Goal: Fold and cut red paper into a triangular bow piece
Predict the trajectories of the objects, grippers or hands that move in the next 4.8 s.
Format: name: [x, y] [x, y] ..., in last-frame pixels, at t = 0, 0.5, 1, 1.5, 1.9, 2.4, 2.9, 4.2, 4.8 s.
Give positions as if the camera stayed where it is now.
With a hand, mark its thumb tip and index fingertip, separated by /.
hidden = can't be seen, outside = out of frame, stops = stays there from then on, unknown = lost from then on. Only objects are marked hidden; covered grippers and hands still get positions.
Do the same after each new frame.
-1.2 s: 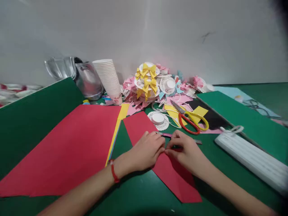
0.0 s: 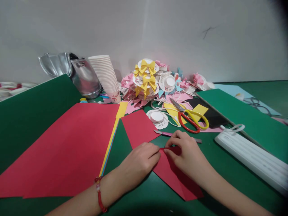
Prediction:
folded red paper: [178, 174] [174, 164] [174, 164] [170, 160] [170, 159] [169, 165] [172, 168] [163, 168] [172, 160]
left hand: [161, 158]/[161, 160] [160, 160]/[161, 160] [160, 159]/[160, 161] [153, 154]/[161, 160] [154, 155]/[160, 153] [153, 154]/[159, 154] [157, 165]/[158, 169] [126, 157]/[135, 150] [148, 147]/[145, 148]
right hand: [167, 148]/[166, 150] [173, 177]/[159, 168] [186, 197]/[167, 191] [171, 189]/[157, 186] [158, 185]/[151, 184] [183, 202]/[167, 198] [178, 174]/[174, 183] [164, 158]/[160, 153] [166, 142]/[164, 143]

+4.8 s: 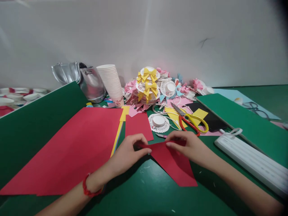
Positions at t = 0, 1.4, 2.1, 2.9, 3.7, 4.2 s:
folded red paper: [173, 161] [160, 159] [161, 139] [164, 145] [159, 146] [163, 140]
left hand: [152, 148]/[148, 150] [152, 126]/[153, 122] [152, 127]/[146, 116] [177, 148]/[175, 147] [159, 128]/[167, 122] [165, 132]/[165, 140]
right hand: [167, 144]/[166, 145] [168, 148]/[172, 151] [173, 140]/[171, 140] [169, 139]/[176, 134] [168, 127]/[168, 128] [170, 126]/[170, 130]

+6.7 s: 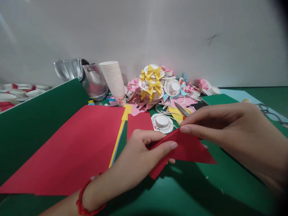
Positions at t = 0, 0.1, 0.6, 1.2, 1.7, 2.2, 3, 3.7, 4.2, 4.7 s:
folded red paper: [181, 149] [181, 149] [182, 150] [182, 147] [181, 142] [182, 145] [181, 148] [177, 144] [179, 149] [171, 125]
left hand: [178, 144]/[180, 162] [177, 144]/[180, 162] [173, 140]/[171, 159] [171, 139]/[171, 146] [167, 137]/[167, 139] [168, 139]/[167, 143] [168, 139]/[178, 144] [158, 128]/[163, 135] [162, 135]/[168, 143] [153, 123]/[152, 129]
right hand: [181, 130]/[181, 131] [180, 135]/[178, 135] [174, 140]/[176, 137] [175, 135]/[176, 136] [178, 133]/[177, 130] [177, 134]/[178, 135] [176, 139]/[176, 143] [174, 136]/[173, 136] [173, 138]/[173, 139] [180, 128]/[183, 119]

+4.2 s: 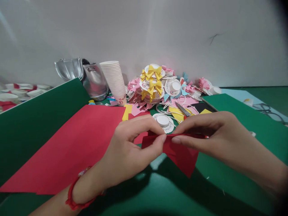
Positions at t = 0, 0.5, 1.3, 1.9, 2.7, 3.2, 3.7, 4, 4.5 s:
folded red paper: [178, 150] [170, 126] [171, 142] [172, 142] [166, 143] [162, 136] [163, 141] [159, 136] [154, 167]
left hand: [161, 136]/[166, 145] [152, 124]/[151, 130] [160, 135]/[164, 141] [161, 131]/[162, 137] [162, 134]/[159, 139] [156, 126]/[152, 133] [157, 129]/[157, 136] [162, 155]/[165, 151] [154, 189]/[162, 154]
right hand: [172, 139]/[172, 140] [179, 129]/[182, 120] [167, 136]/[170, 120] [168, 130]/[170, 116] [171, 119]/[166, 114] [167, 133]/[169, 129] [167, 135]/[169, 137] [171, 132]/[165, 137] [174, 150]/[166, 152]

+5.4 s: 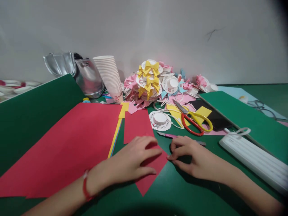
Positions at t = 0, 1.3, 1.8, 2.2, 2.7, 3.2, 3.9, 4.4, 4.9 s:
folded red paper: [151, 165] [175, 157] [141, 135] [158, 151] [167, 161] [164, 152] [170, 137] [171, 162] [145, 154]
left hand: [155, 174]/[161, 157] [172, 145]/[176, 154] [126, 122]/[128, 128] [150, 135]/[152, 141] [156, 151]/[156, 155] [158, 144]/[158, 145] [167, 147]/[162, 148] [162, 139]/[163, 151] [142, 138]/[139, 129]
right hand: [175, 161]/[171, 166] [181, 149]/[179, 154] [181, 139]/[182, 141] [178, 140]/[176, 143] [180, 141]/[178, 147] [181, 134]/[180, 137] [192, 128]/[182, 126] [167, 150]/[166, 147] [174, 141]/[174, 146]

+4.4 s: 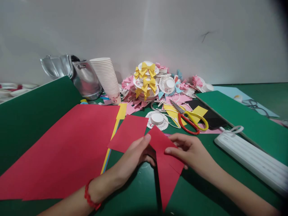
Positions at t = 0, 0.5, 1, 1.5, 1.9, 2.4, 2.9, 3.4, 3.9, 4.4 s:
folded red paper: [166, 161] [142, 154] [141, 156] [142, 157] [143, 158] [148, 157] [148, 156] [147, 156] [146, 151] [146, 151]
pink craft knife: [169, 136] [169, 136] [171, 140] [171, 140] [169, 145] [172, 161] [171, 165] [174, 153] stops
left hand: [157, 138]/[158, 150] [138, 138]/[135, 129] [142, 160]/[156, 154] [147, 161]/[154, 147] [151, 174]/[155, 146] [148, 168]/[152, 152] [146, 168]/[151, 147] [147, 168]/[158, 152] [128, 135]/[131, 119] unknown
right hand: [163, 149]/[162, 146] [170, 140]/[170, 145] [172, 140]/[168, 139] [171, 140]/[168, 139] [169, 148]/[168, 146] [174, 165]/[173, 161] [177, 169]/[173, 167] [177, 158]/[177, 155] [176, 156]/[176, 154] [175, 156]/[176, 154]

